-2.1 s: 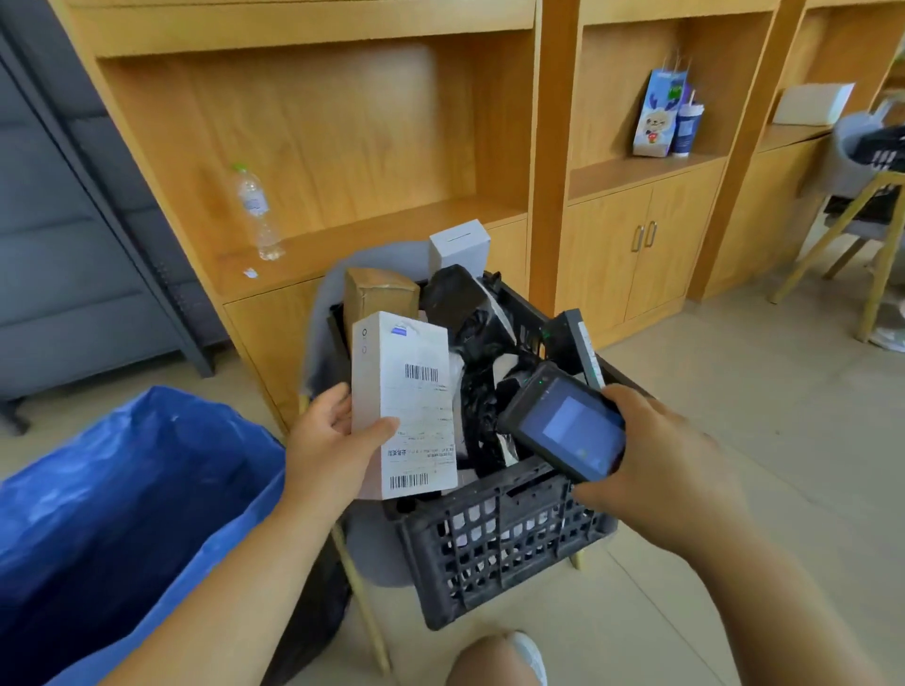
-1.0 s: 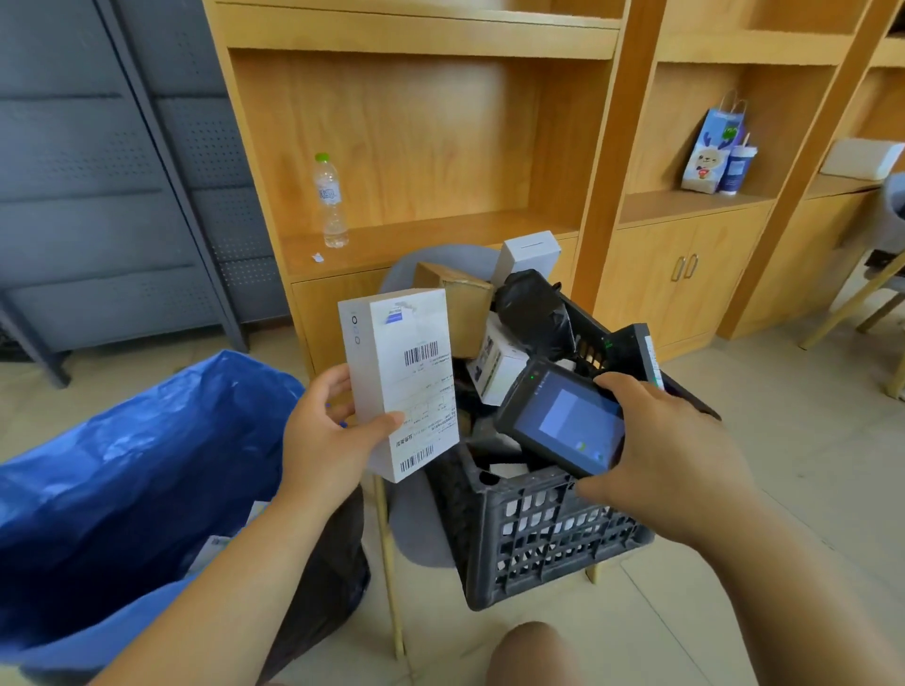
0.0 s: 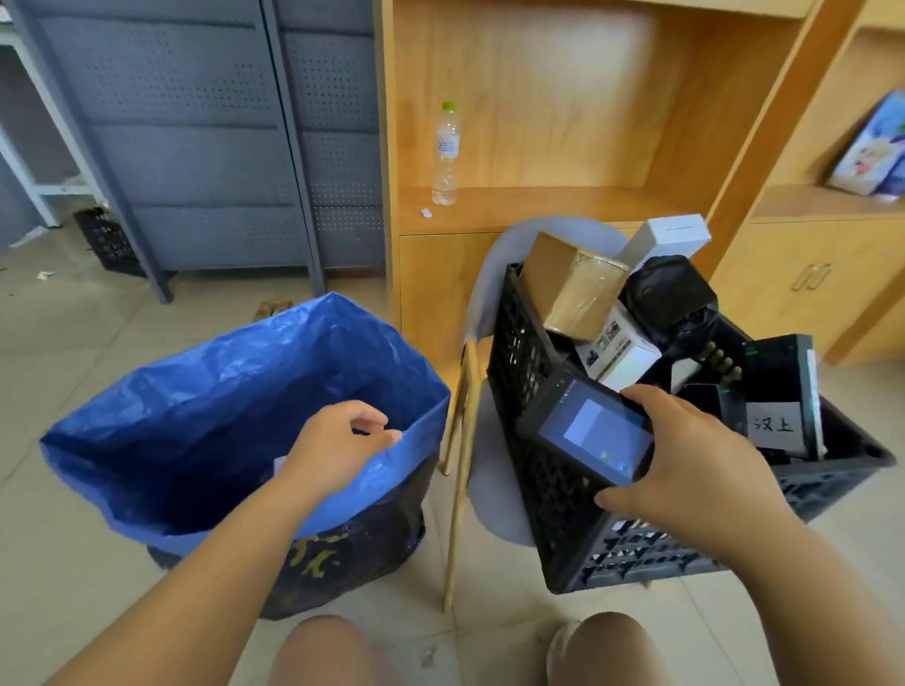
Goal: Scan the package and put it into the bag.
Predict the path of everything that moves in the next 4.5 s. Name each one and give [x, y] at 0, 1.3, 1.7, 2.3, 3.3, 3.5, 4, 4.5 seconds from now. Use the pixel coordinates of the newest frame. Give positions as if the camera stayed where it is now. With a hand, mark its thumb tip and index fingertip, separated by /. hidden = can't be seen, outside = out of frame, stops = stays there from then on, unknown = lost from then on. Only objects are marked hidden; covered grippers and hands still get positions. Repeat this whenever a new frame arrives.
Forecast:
black handheld scanner: [588, 430] [836, 419] [834, 431] [791, 470] [748, 466] [678, 447] [525, 419] [672, 419]
white box with handwriting: [618, 349] [629, 332] [658, 323] [610, 391] [574, 372] [536, 388] [310, 396] hidden
left hand: [398, 431]/[387, 423] [646, 360]/[606, 334] [652, 348]/[633, 318] [586, 397]/[566, 365] [540, 383]/[511, 359] [494, 401]/[472, 386] [293, 399]/[273, 394] [480, 394]/[482, 396]
right hand: [594, 500]/[617, 388] [831, 468]/[868, 403] [833, 491]/[876, 412] [780, 539]/[840, 445] [752, 527]/[787, 428] [683, 511]/[708, 410] [536, 487]/[554, 379] [670, 475]/[700, 379]

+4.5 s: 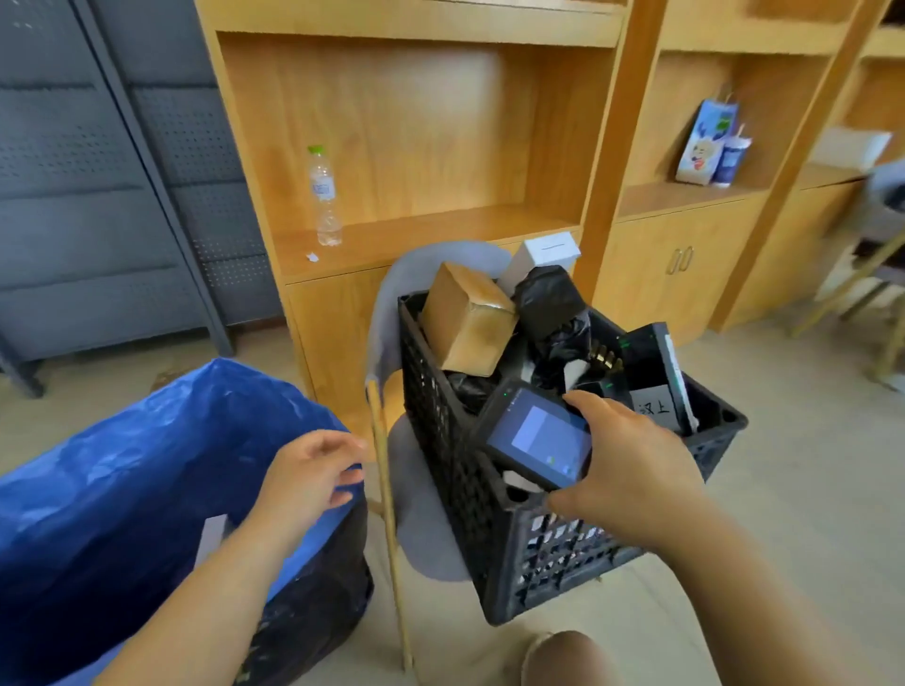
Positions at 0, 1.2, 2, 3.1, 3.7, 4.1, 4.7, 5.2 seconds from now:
black handheld scanner: [537, 437] [724, 380] [656, 420] [449, 445] [701, 414] [794, 410] [798, 415] [746, 425]
boxy black plastic parcel: [552, 308] [560, 311] [475, 327] hidden hidden hidden hidden hidden
flat black box with green corner: [656, 378] [656, 378] [656, 378] [656, 378] [656, 378] [651, 383] [635, 394] [579, 369]
left hand: [361, 448]/[364, 450] [561, 308]/[519, 293] [455, 348]/[413, 313] [230, 471]/[223, 478] [540, 387]/[536, 397] [660, 374]/[643, 333] [637, 352]/[628, 342] [553, 368]/[550, 346]
right hand: [543, 495]/[557, 393] [728, 422]/[750, 359] [664, 473]/[688, 407] [452, 515]/[471, 396] [701, 477]/[728, 389] [791, 460]/[825, 398] [794, 461]/[828, 402] [745, 477]/[778, 402]

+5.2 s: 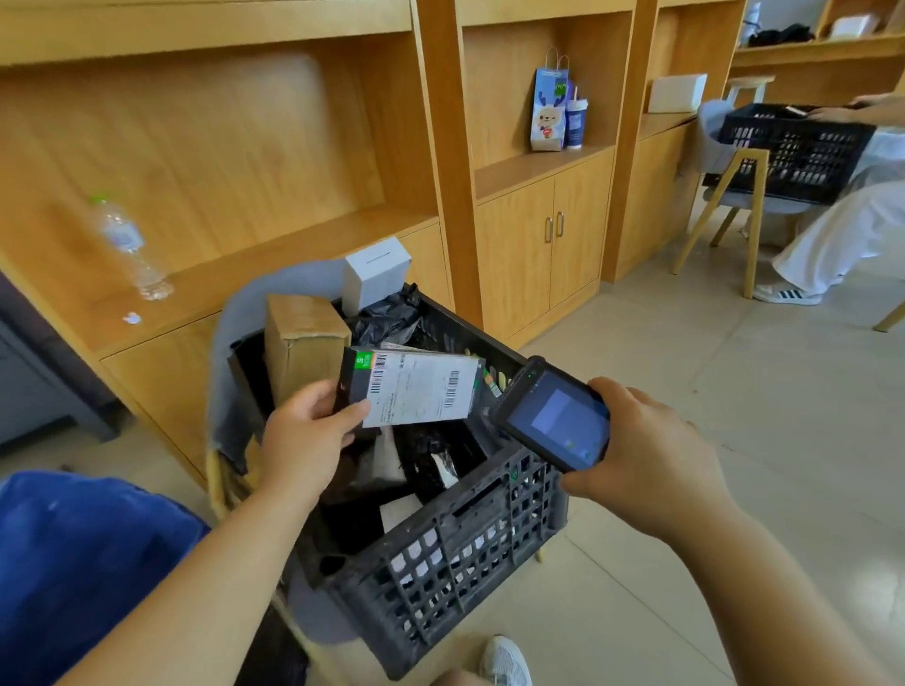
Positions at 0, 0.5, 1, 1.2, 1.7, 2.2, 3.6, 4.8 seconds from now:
black handheld scanner: [554, 416] [469, 471] [432, 487] [361, 510] [212, 558] [341, 460] [417, 383] [326, 450]
flat black box with green corner: [410, 386] [289, 416] [249, 438] [194, 505] outside hidden hidden hidden
brown cardboard box: [305, 345] [305, 345] [305, 345] [305, 345] [305, 345] [305, 345] [267, 332] [103, 429]
left hand: [363, 400]/[354, 377] [228, 466]/[200, 442] [174, 491]/[149, 474] [67, 553]/[73, 549] outside [185, 500]/[190, 508] [250, 335]/[209, 322] [108, 529]/[16, 467]
right hand: [558, 474]/[581, 382] [480, 534]/[496, 423] [443, 558]/[463, 435] [368, 592]/[391, 450] [225, 642]/[242, 495] [346, 533]/[366, 416] [420, 426]/[443, 334] [330, 528]/[359, 386]

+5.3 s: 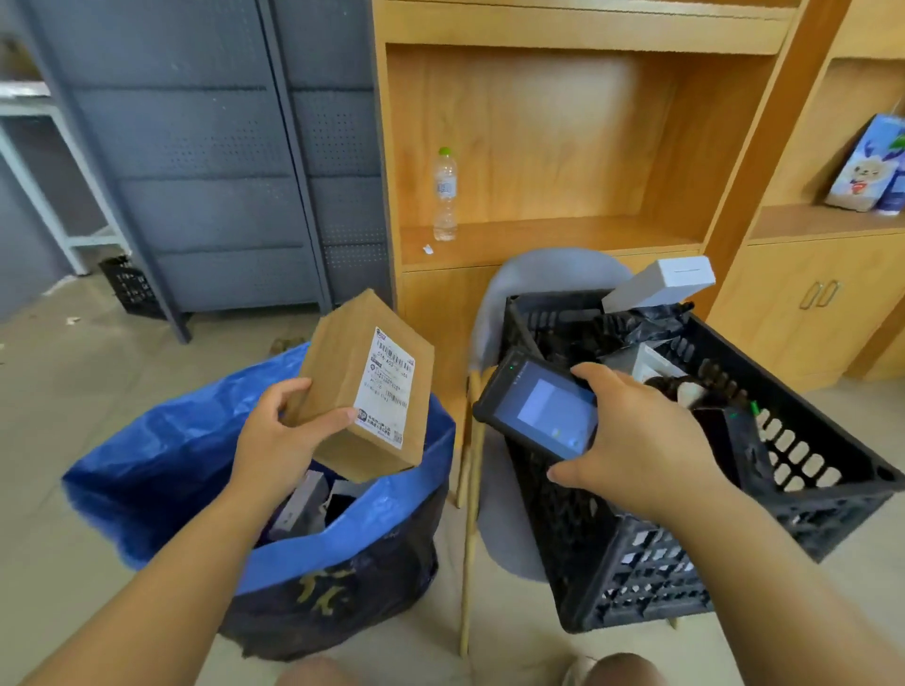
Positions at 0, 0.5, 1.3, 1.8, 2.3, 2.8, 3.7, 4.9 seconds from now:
black handheld scanner: [542, 407] [578, 408] outside outside outside [893, 473] [835, 446] [580, 422]
black and green mouse box: [735, 446] [735, 446] [735, 446] [735, 446] [747, 360] [711, 386] [651, 328] [408, 427]
left hand: [352, 410]/[315, 377] [393, 431]/[385, 436] [708, 448]/[674, 427] [741, 418]/[710, 411] [716, 345]/[693, 313] [670, 404]/[713, 374] [611, 382]/[595, 338] [363, 424]/[358, 426]
right hand: [545, 469]/[571, 364] [577, 471]/[608, 371] [902, 527]/outside outside outside [884, 526]/outside [826, 505]/[884, 416] [582, 484]/[611, 388]

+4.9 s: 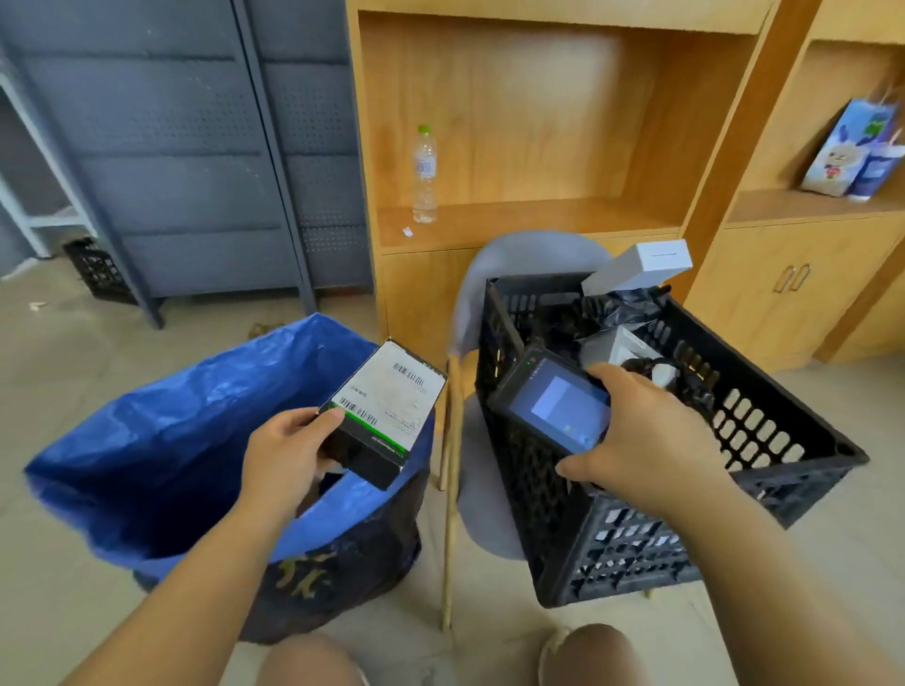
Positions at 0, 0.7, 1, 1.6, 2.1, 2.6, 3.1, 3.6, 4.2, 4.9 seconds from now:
black handheld scanner: [553, 403] [648, 404] [781, 406] [827, 417] [841, 416] [738, 419] [735, 422] [730, 420] [688, 435] [589, 416]
black plastic mailer with label: [691, 427] [691, 427] [691, 427] [703, 421] [691, 335] [597, 403] [582, 398] [582, 404] [547, 343] [439, 366]
left hand: [335, 409]/[331, 411] [461, 402]/[461, 405] [612, 369]/[609, 373] [677, 441]/[654, 425] [630, 352]/[626, 327] [521, 429]/[544, 409] [539, 403]/[482, 364] [536, 400]/[532, 404] [507, 351]/[469, 319] [411, 361]/[365, 343]
right hand: [554, 465]/[584, 369] [642, 463]/[679, 375] [770, 460]/[816, 385] [814, 460]/[859, 405] [826, 469]/[876, 404] [727, 481]/[776, 395] [724, 484]/[776, 395] [717, 481]/[770, 392] [699, 498]/[711, 393] [595, 483]/[609, 374]

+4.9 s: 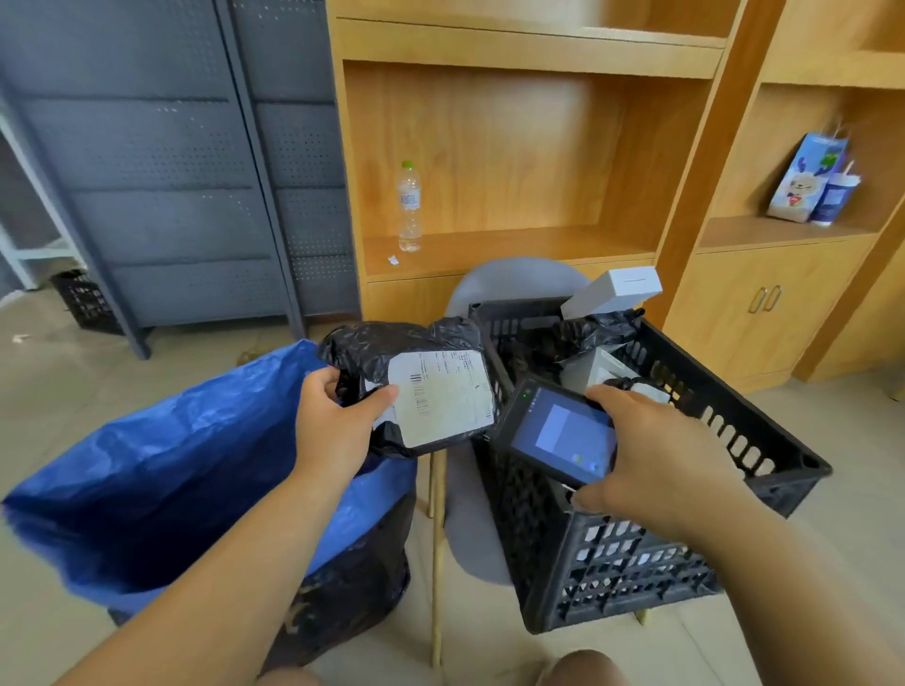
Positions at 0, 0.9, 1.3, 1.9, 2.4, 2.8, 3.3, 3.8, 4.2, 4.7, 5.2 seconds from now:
black handheld scanner: [560, 433] [575, 408] [720, 378] [745, 357] [753, 387] [717, 417] [672, 445] [663, 429] [661, 433] [525, 414] [520, 414]
white box with orange sticker: [612, 293] [612, 293] [612, 293] [629, 287] [606, 310] [546, 380] [524, 413] [510, 367] [502, 371] [371, 414] hidden
left hand: [392, 384]/[347, 368] [424, 405]/[420, 408] [581, 352]/[574, 348] [626, 301]/[610, 266] [589, 325]/[599, 287] [515, 346]/[521, 351] [498, 428]/[493, 430] [482, 416]/[471, 383] [474, 414]/[470, 388] [333, 419]/[326, 424] [339, 417]/[334, 423]
right hand: [566, 498]/[578, 393] [575, 465]/[592, 378] [721, 425]/[745, 365] [745, 384]/[768, 346] [757, 424]/[783, 373] [711, 467]/[756, 391] [665, 500]/[706, 419] [662, 483]/[695, 393] [662, 490]/[696, 407] [528, 468]/[555, 383] [521, 468]/[547, 384]

